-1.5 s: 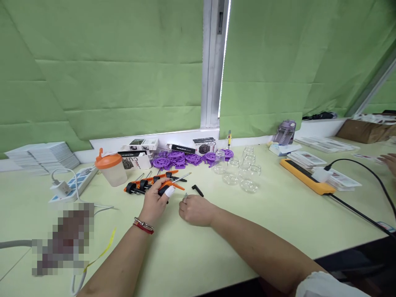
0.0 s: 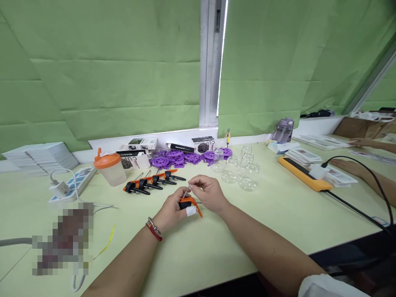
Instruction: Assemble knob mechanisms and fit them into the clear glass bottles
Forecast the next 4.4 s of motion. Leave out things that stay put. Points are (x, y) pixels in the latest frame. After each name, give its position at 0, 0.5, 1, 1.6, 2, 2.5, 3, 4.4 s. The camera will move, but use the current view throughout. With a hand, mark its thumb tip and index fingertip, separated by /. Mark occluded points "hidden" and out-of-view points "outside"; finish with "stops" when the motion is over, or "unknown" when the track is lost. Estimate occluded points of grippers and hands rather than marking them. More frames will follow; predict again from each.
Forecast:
black knob body with metal rod: (184, 204) (186, 208) (184, 206) (172, 196) (166, 193) (167, 190) stops
orange lever: (194, 203) (196, 208) (196, 214) (183, 192) (174, 185) (173, 180) stops
black L-shaped plastic piece: (196, 187) (196, 187) (196, 187) (196, 187) (195, 186) (191, 193) (189, 192) (187, 194)
left hand: (196, 208)/(193, 194) (197, 213)/(193, 197) (196, 210)/(193, 201) (184, 192)/(181, 189) (175, 186)/(170, 187) (171, 184)/(169, 184) (175, 185)/(174, 185) (180, 193)/(176, 188)
right hand: (191, 186)/(189, 185) (189, 191)/(188, 189) (188, 198)/(181, 201) (199, 178)/(193, 176) (197, 188)/(199, 187) (193, 194)/(191, 196) (191, 194)/(189, 195) (189, 196)/(187, 197)

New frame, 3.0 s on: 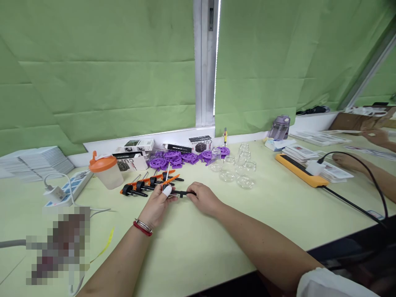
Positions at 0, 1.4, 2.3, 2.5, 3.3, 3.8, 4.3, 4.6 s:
black knob body with metal rod: (166, 191) (166, 191) (165, 183) (167, 181) (169, 183) (170, 183) (174, 187) (173, 188)
orange lever: (171, 180) (173, 180) (168, 173) (169, 172) hidden hidden hidden hidden
black L-shaped plastic piece: (186, 193) (184, 195) (178, 194) (179, 194) (182, 198) (184, 200) stops
left hand: (172, 186)/(171, 186) (177, 195)/(173, 189) (182, 198)/(169, 175) (183, 200)/(168, 172) (188, 205)/(168, 174) (191, 208)/(171, 175) (191, 207)/(177, 179) (190, 207)/(176, 178)
right hand: (189, 195)/(187, 195) (187, 196)/(184, 198) (181, 197)/(181, 199) (181, 196)/(182, 199) (182, 196)/(183, 201) stops

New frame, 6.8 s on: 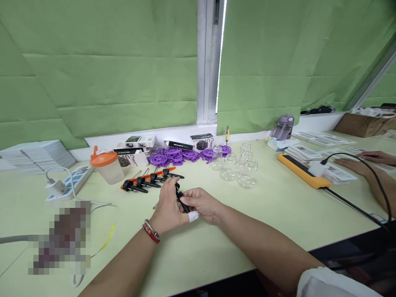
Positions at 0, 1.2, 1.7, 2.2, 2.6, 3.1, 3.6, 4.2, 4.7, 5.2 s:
black knob body with metal rod: (177, 189) (175, 187) (174, 185) (174, 186) (176, 188) (175, 202) (176, 210) stops
left hand: (193, 211)/(181, 179) (190, 209)/(178, 176) (189, 207)/(175, 174) (193, 209)/(183, 189) (191, 207)/(183, 183) (178, 195)/(175, 189) (178, 195)/(179, 199) (178, 194)/(179, 199) (177, 194)/(182, 202) (181, 196)/(182, 201)
right hand: (181, 199)/(182, 204) (182, 198)/(182, 203) (181, 197)/(181, 200) (182, 198)/(180, 189) (182, 196)/(180, 191) (193, 188)/(193, 187) (188, 195)/(188, 195) (187, 192)/(188, 192) (181, 202)/(179, 199) (177, 207)/(178, 203)

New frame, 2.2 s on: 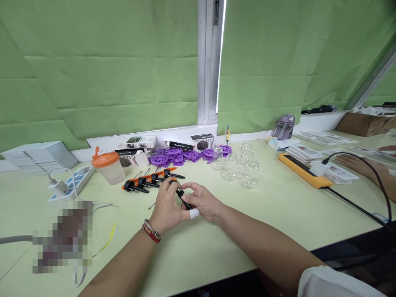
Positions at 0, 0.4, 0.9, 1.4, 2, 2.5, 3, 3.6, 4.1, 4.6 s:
black knob body with metal rod: (175, 186) (177, 188) (176, 202) (178, 210) stops
left hand: (194, 209)/(184, 189) (192, 207)/(184, 183) (179, 195)/(176, 189) (179, 195)/(180, 200) (179, 194)/(181, 199) (179, 194)/(183, 202) (182, 196)/(183, 201) stops
right hand: (183, 198)/(182, 189) (183, 196)/(181, 191) (194, 188)/(194, 187) (190, 195)/(189, 195) (188, 192)/(189, 192) (183, 202)/(180, 199) (178, 207)/(179, 203) stops

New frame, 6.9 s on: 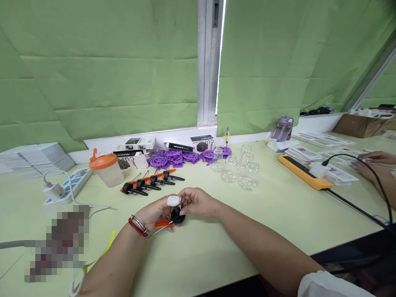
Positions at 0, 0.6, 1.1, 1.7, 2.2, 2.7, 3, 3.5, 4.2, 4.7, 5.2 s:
black knob body with metal rod: (178, 215) (178, 214) (178, 216) (177, 215) (177, 215) (176, 215) (167, 185) (175, 183) (173, 196) (186, 173) (182, 176)
orange lever: (163, 224) (163, 223) (163, 224) (162, 223) (162, 223) (162, 223) (170, 202) (174, 193) (178, 185) (189, 168) (184, 170)
black L-shaped plastic piece: hidden hidden hidden hidden hidden hidden hidden (189, 205) (184, 198) (193, 175) (189, 177)
left hand: (180, 199)/(183, 205) (179, 199)/(183, 207) (180, 200)/(184, 208) (180, 199)/(183, 207) (179, 198)/(183, 208) (177, 197)/(182, 207) (164, 195)/(164, 174) (193, 213)/(173, 176) (180, 190)/(178, 193) (174, 186)/(172, 184) (176, 187)/(173, 182)
right hand: (180, 216)/(178, 205) (179, 215)/(182, 205) (179, 216)/(182, 206) (179, 216)/(182, 206) (179, 215)/(183, 206) (177, 215)/(181, 202) (185, 189)/(182, 206) (180, 199)/(184, 208) (188, 199)/(189, 199) (196, 178)/(196, 179) (192, 179)/(192, 180)

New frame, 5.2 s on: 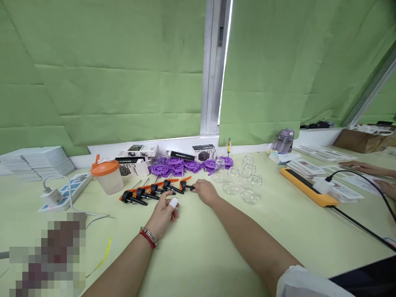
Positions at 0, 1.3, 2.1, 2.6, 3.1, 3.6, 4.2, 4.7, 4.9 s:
black knob body with metal rod: (183, 186) (184, 186) (184, 186) (184, 186) (184, 186) (183, 187) (183, 188) (163, 205) (161, 203)
orange lever: (186, 179) (187, 182) (187, 182) (187, 182) (187, 182) (187, 182) (186, 179) (168, 193) (167, 193)
black L-shaped plastic piece: (192, 188) (200, 194) (200, 194) (200, 194) (200, 194) (200, 195) (202, 192) (188, 207) (186, 208)
left hand: (178, 198)/(174, 192) (185, 211)/(184, 203) unknown
right hand: (194, 190)/(194, 190) (193, 200)/(192, 188) (209, 228)/(202, 205) unknown

